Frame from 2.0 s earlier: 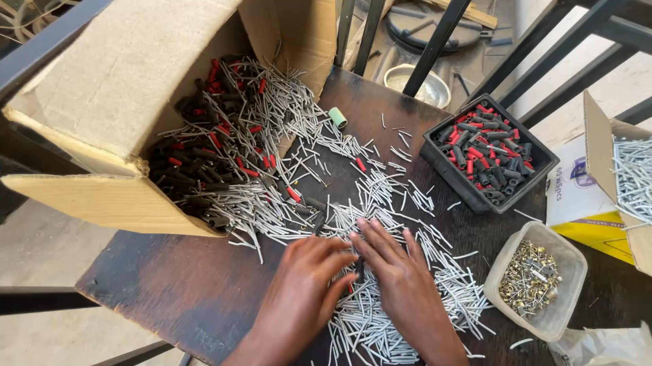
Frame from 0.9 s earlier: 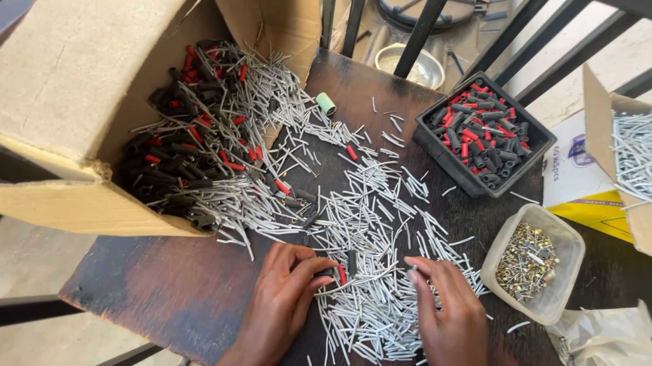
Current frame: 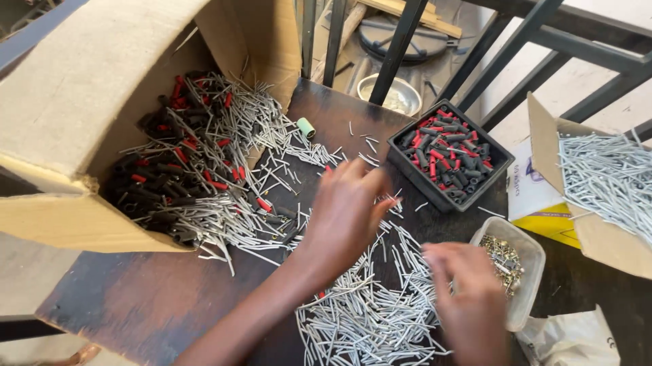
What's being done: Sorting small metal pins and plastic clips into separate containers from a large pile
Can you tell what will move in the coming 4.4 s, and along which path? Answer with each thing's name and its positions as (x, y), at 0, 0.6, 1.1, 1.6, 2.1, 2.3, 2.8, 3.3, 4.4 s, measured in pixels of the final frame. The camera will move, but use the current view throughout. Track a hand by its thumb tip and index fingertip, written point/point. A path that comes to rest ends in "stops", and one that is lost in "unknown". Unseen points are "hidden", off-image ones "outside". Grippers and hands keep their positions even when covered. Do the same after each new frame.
short black plastic sleeve: (333, 273) (345, 273) (353, 273) hidden hidden hidden hidden hidden hidden
thin silver metal pin: hidden hidden hidden hidden hidden hidden (421, 302) (395, 286) hidden
left hand: (393, 204)/(381, 195) (350, 280)/(337, 274) (363, 290)/(349, 276) (471, 170)/(456, 160) (362, 212)/(350, 209) (340, 283)/(325, 273) (336, 283)/(328, 274) (321, 292)/(323, 278) (308, 218)/(302, 214)
right hand: (431, 258)/(425, 250) (376, 274)/(378, 265) (389, 295)/(390, 288) outside (422, 263)/(418, 248) (391, 280)/(398, 268) (407, 298)/(414, 299) (408, 289)/(413, 292) (363, 249)/(362, 241)

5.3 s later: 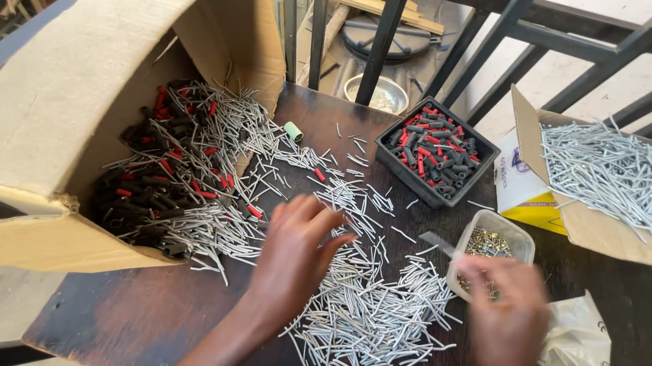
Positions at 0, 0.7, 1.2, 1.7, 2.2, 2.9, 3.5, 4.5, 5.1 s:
short black plastic sleeve: (278, 220) (278, 220) (278, 220) (278, 220) (299, 229) hidden hidden hidden hidden
thin silver metal pin: hidden hidden hidden (373, 268) (388, 259) hidden hidden hidden hidden
left hand: (357, 239)/(344, 229) (329, 229)/(319, 213) (312, 271)/(307, 260) (277, 229)/(277, 206) (312, 238)/(301, 226) (457, 159)/(460, 142) (361, 208)/(351, 184) (278, 254)/(272, 236) (265, 254)/(256, 231)
right hand: (462, 266)/(467, 259) (419, 251)/(419, 245) (378, 275)/(377, 276) (381, 271)/(378, 265) (401, 267)/(396, 257) outside (460, 148)/(451, 142) (453, 242)/(455, 241) outside

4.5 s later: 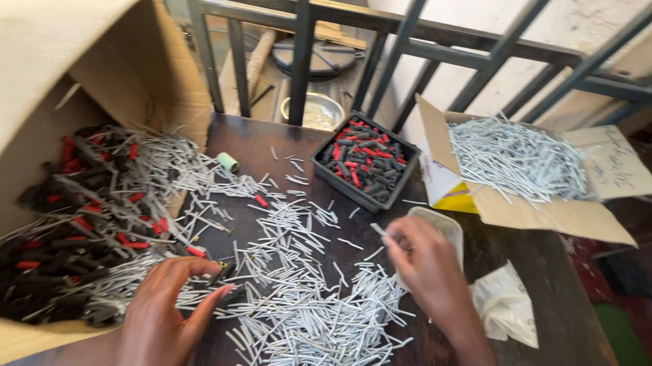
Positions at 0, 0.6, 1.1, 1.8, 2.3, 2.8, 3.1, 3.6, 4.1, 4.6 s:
short black plastic sleeve: (232, 295) (232, 295) (232, 295) (238, 277) (230, 288) (318, 242) hidden hidden hidden hidden
left hand: (225, 290)/(216, 272) (212, 293)/(199, 270) (214, 288)/(209, 276) (241, 285)/(237, 279) (236, 291)/(233, 279) (324, 247)/(324, 240) (377, 153)/(372, 136) (249, 218)/(244, 210) (240, 302)/(235, 290) (260, 294)/(252, 287)
right hand: (392, 241)/(392, 240) (562, 157)/(567, 159) (433, 227)/(432, 228) (298, 306)/(302, 305) (276, 319)/(287, 317) (447, 252)/(445, 251) (536, 190)/(540, 190) (350, 241)/(344, 242) (271, 321)/(278, 305) (303, 296)/(302, 294)

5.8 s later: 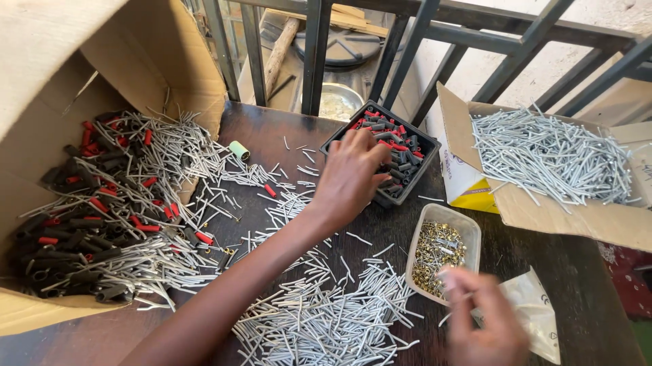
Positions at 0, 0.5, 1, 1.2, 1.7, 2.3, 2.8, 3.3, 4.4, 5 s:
short black plastic sleeve: (224, 261) (224, 261) (224, 261) (227, 259) (296, 262) hidden hidden hidden hidden hidden
left hand: (385, 181)/(383, 160) (239, 226)/(230, 212) (220, 272)/(211, 261) (225, 266)/(215, 262) (293, 267)/(286, 261) (415, 154)/(412, 151) (385, 151)/(391, 131) (281, 204)/(272, 195) (368, 143)/(365, 138) (215, 243)/(213, 236)
right hand: (456, 278)/(451, 265) (556, 178)/(548, 163) (283, 271)/(288, 254) (287, 274)/(290, 268) (370, 254)/(360, 250) (550, 177)/(553, 175) (561, 181)/(557, 166) (314, 234)/(319, 226) (537, 170)/(542, 173) (354, 249)/(360, 250)

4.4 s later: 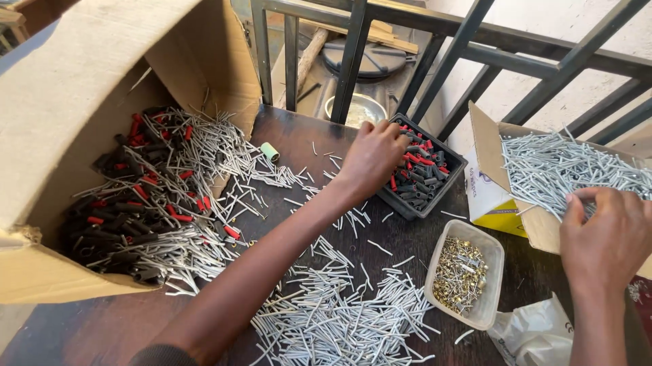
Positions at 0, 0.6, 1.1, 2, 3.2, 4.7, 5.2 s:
left hand: (403, 156)/(400, 151) (251, 238)/(249, 232) (254, 247)/(250, 246) (443, 268)/(447, 260) (406, 282)/(385, 275) (290, 215)/(293, 211) (275, 215)/(270, 205)
right hand: (573, 196)/(579, 200) (380, 259)/(386, 259) (374, 264)/(378, 262) unknown

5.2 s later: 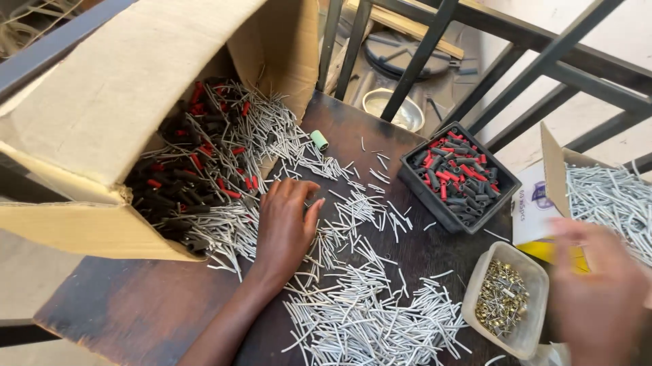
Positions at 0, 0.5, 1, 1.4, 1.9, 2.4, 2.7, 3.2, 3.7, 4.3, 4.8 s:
left hand: (322, 202)/(318, 191) (314, 229)/(303, 225) (322, 223)/(315, 224) (366, 226)/(361, 227) (473, 258)/(462, 252) (516, 276)/(516, 267) (348, 198)/(343, 193) (329, 238)/(324, 234) (356, 224)/(350, 228) (547, 283)/(550, 282) (354, 235)/(354, 230)
right hand: (559, 230)/(552, 229) (351, 260)/(356, 248) (363, 261)/(367, 260) (378, 256)/(381, 256) (526, 281)/(519, 273) (635, 236)/(629, 231) (396, 237)/(394, 231) (342, 242)/(344, 240) (424, 243)/(424, 240) outside (420, 247)/(416, 244)

